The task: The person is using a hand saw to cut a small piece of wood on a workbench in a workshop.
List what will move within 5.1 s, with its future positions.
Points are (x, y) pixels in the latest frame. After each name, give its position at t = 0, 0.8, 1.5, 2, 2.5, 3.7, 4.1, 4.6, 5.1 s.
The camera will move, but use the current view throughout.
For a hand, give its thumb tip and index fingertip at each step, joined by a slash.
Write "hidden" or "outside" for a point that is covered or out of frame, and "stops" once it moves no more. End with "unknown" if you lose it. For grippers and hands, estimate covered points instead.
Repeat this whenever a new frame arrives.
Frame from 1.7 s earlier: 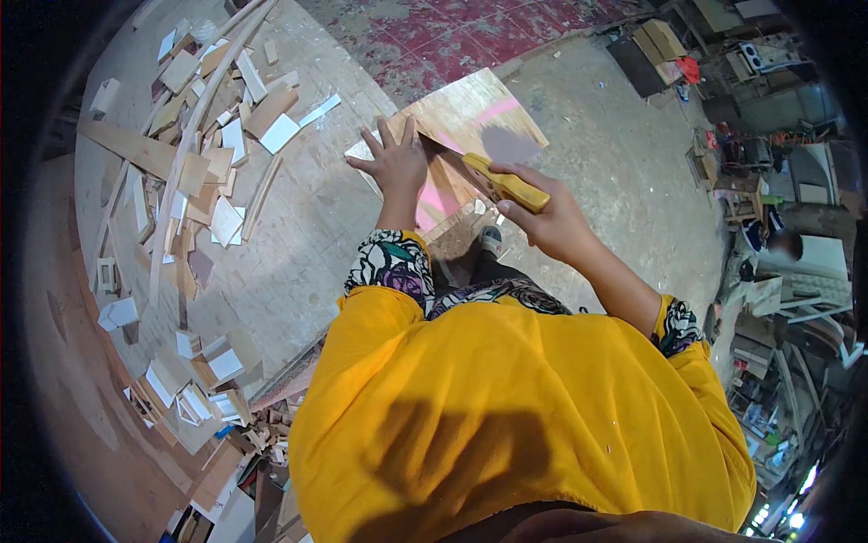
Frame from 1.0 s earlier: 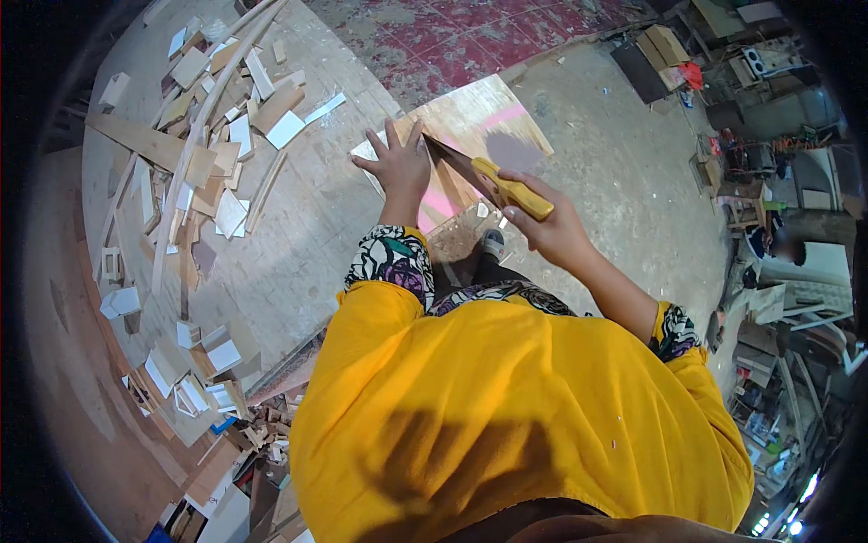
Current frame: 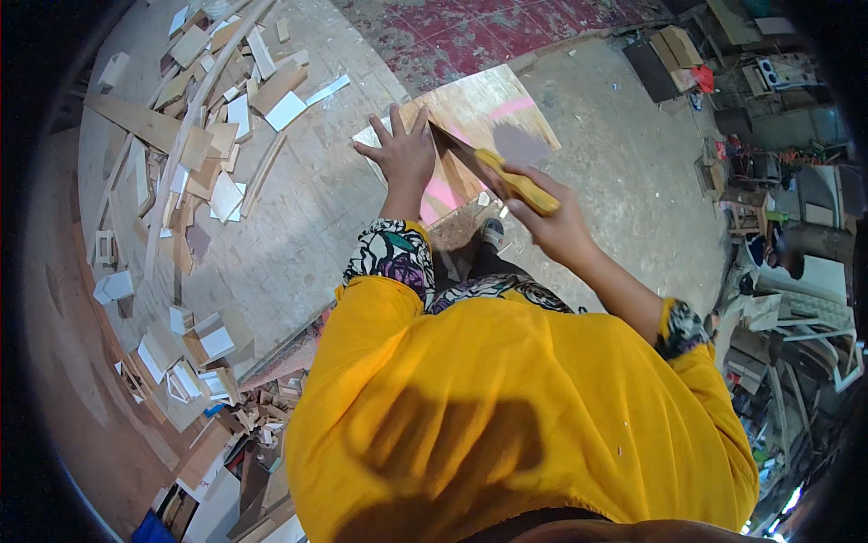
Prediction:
hand saw with yellow handle: (490, 164) (506, 181) (489, 169) (496, 179) (519, 199) (503, 179) (499, 187) (512, 199) (509, 203)
right hand: (510, 211)/(506, 176) (526, 228)/(523, 191) (504, 211)/(503, 178) (513, 221)/(512, 186) (547, 248)/(542, 210) (521, 224)/(519, 190) (516, 227)/(514, 192) (538, 245)/(536, 208) (533, 242)/(526, 208)

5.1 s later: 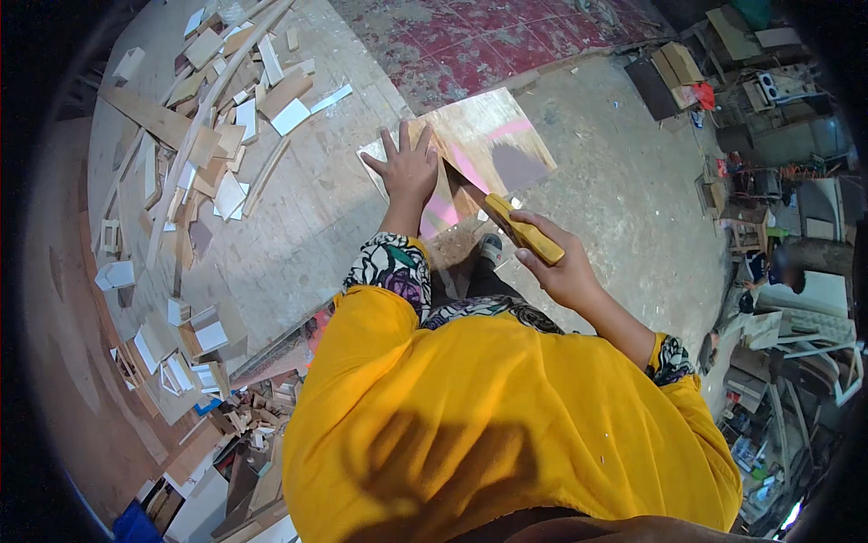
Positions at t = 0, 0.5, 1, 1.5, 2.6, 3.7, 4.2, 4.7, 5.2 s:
hand saw with yellow handle: (498, 209) (504, 209) (496, 205) (499, 212) (490, 205) (497, 196) (495, 187) (498, 191) (505, 197)
left hand: (429, 150)/(423, 126) (440, 120)/(428, 115) (442, 114)/(436, 115) (445, 118)/(434, 115) (447, 117)/(436, 114) (441, 111)/(435, 113) (446, 112)/(436, 110) (444, 103)/(434, 103) (449, 104)/(437, 102)
right hand: (522, 248)/(515, 214) (532, 267)/(530, 226) (525, 261)/(522, 221) (526, 273)/(524, 230) (517, 258)/(513, 216) (524, 247)/(518, 212) (524, 224)/(521, 200) (531, 249)/(524, 211) (534, 255)/(531, 228)

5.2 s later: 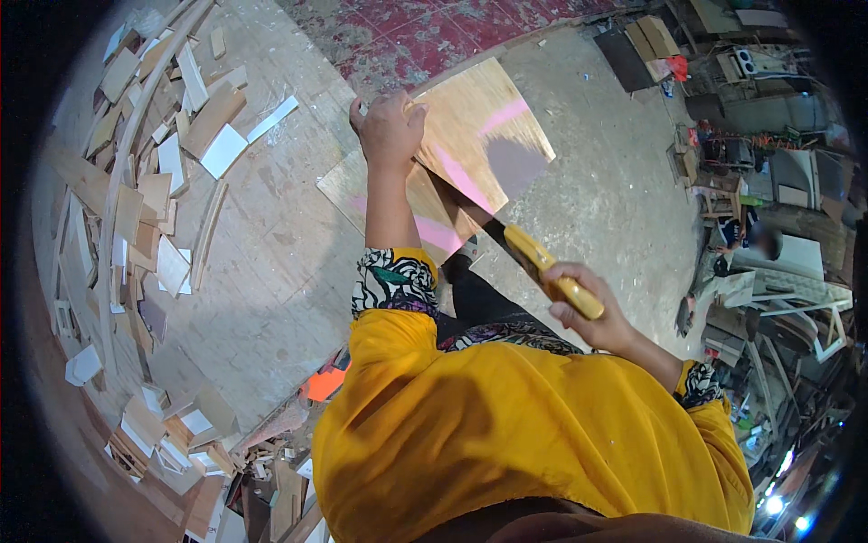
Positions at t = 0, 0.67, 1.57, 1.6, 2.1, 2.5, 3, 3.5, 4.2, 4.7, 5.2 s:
hand saw with yellow handle: (513, 239) (546, 256) (518, 245) (519, 249) (517, 265) (519, 263) (514, 263) (506, 277) (515, 242) (497, 208) (497, 232)
plywood board with pink paint marks: (438, 162) (438, 165) (439, 160) (439, 160) (433, 174) (429, 176) (428, 177) (426, 174) (426, 163) (427, 155) (424, 156)
left hand: (423, 106)/(407, 102) (422, 106)/(409, 106) (412, 104)/(398, 105) (410, 103)/(398, 105) (407, 123)/(398, 113) (410, 148)/(405, 116) (413, 151)/(405, 118) (399, 178)/(366, 146) unknown
right hand: (551, 309)/(547, 279) (594, 325)/(587, 292) (556, 315)/(552, 282) (558, 322)/(554, 289) (549, 333)/(543, 304) (542, 324)/(537, 295) (537, 318)/(529, 290) (524, 338)/(518, 312) (541, 304)/(540, 270) (518, 251)/(509, 217) (517, 291)/(512, 261)

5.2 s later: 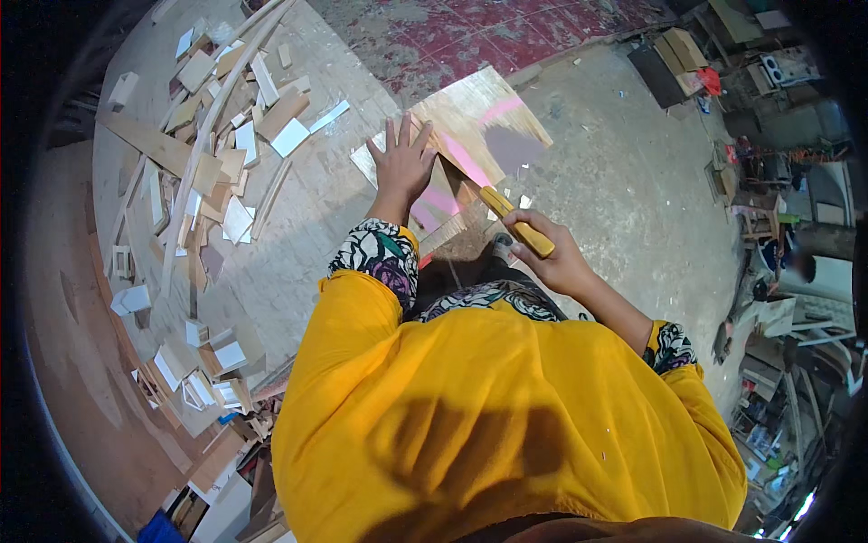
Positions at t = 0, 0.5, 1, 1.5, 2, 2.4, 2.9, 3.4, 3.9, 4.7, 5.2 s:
hand saw with yellow handle: (494, 200) (497, 226) (495, 193) (488, 195) (494, 180) (514, 209) (506, 242) (569, 247) (579, 249) (559, 244) (539, 249)
plywood board with pink paint marks: (453, 152) (452, 146) (454, 155) (450, 147) (446, 140) (446, 135) (444, 142) stops
left hand: (433, 150)/(430, 124) (420, 134)/(404, 110) (433, 162)/(410, 137) unknown
right hand: (511, 251)/(505, 223) (509, 276)/(505, 251) (514, 234)/(508, 206) (502, 233)/(500, 206) (515, 224)/(511, 197) (533, 258)/(530, 231) (526, 297)/(521, 270) (596, 319)/(601, 293) (596, 321)/(604, 295) (581, 312)/(585, 285) (557, 305)/(560, 279)

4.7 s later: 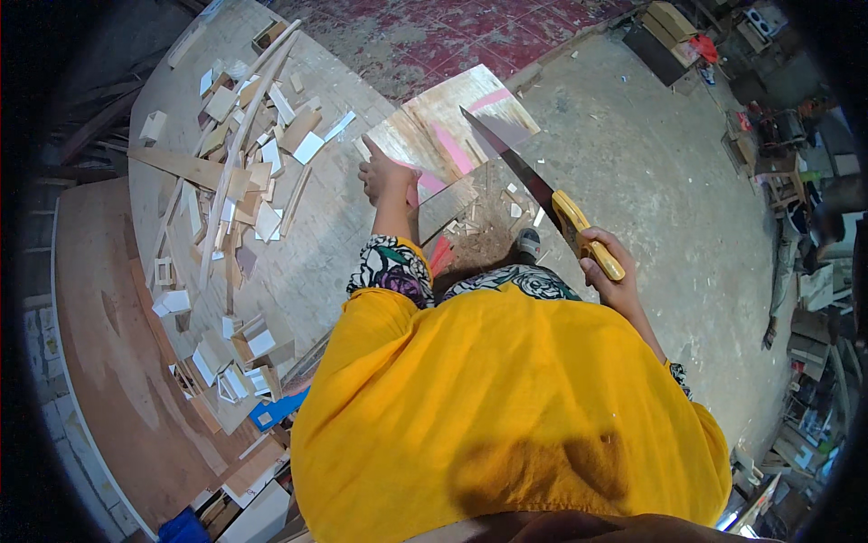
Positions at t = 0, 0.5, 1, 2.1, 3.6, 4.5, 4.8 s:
hand saw with yellow handle: (549, 200) (533, 209) (529, 206) (504, 229) (527, 243) (506, 241) (520, 220)
plywood board with pink paint marks: (449, 134) (447, 138) (426, 136) (367, 183) (379, 180) (396, 197) (359, 176)
left hand: (417, 174)/(363, 139) (407, 172)/(359, 164) (392, 157)/(370, 144) (352, 230)/(335, 222) (361, 249)/(357, 220) (327, 224)/(325, 216) (289, 221)/(288, 210)
right hand: (583, 264)/(583, 237) (561, 263)/(560, 236) (563, 257)/(560, 232) (552, 271)/(552, 255) (573, 289)/(580, 288) (560, 284)/(569, 284) (568, 270)/(578, 272)

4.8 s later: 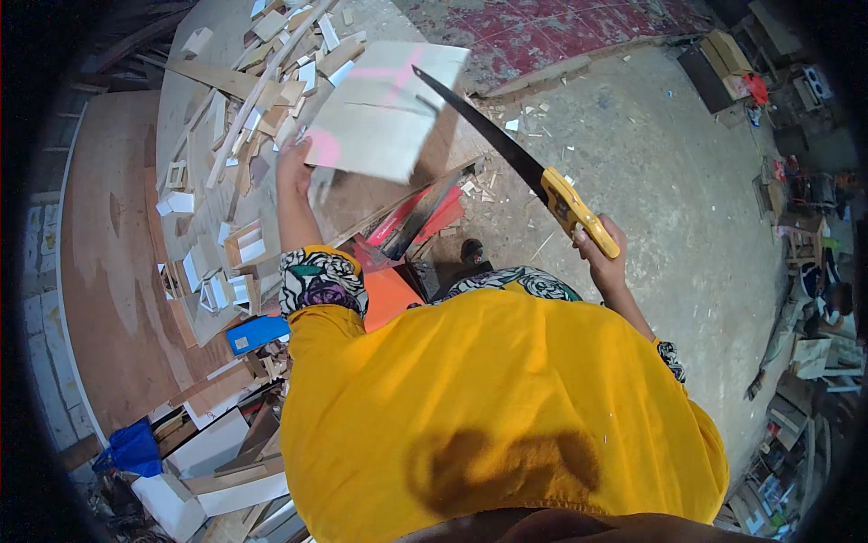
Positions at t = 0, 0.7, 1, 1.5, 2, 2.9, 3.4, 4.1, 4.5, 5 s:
hand saw with yellow handle: (533, 174) (564, 152) (578, 164) (549, 180) (511, 174) (532, 155) (527, 146) (519, 115) (514, 98) (528, 142)
plywood board with pink paint marks: (384, 110) (334, 91) (436, 72) (417, 107) (414, 105) (462, 133) (467, 133) stops
left hand: (306, 138)/(307, 130) (320, 10)/(306, 29) (445, 18)/(441, 21) (420, 113)/(405, 82) (404, 97)/(380, 69) (449, 110)/(425, 93) (452, 108)/(443, 89) (468, 121)/(454, 94) stops
right hand: (572, 234)/(582, 240) (602, 225)/(605, 227) (604, 236)/(608, 241) (578, 239)/(582, 247) (543, 224)/(552, 232) (559, 207)/(566, 211) (554, 194)/(560, 199) (548, 159)/(554, 134) (547, 139)/(546, 117) (554, 190)/(554, 171)

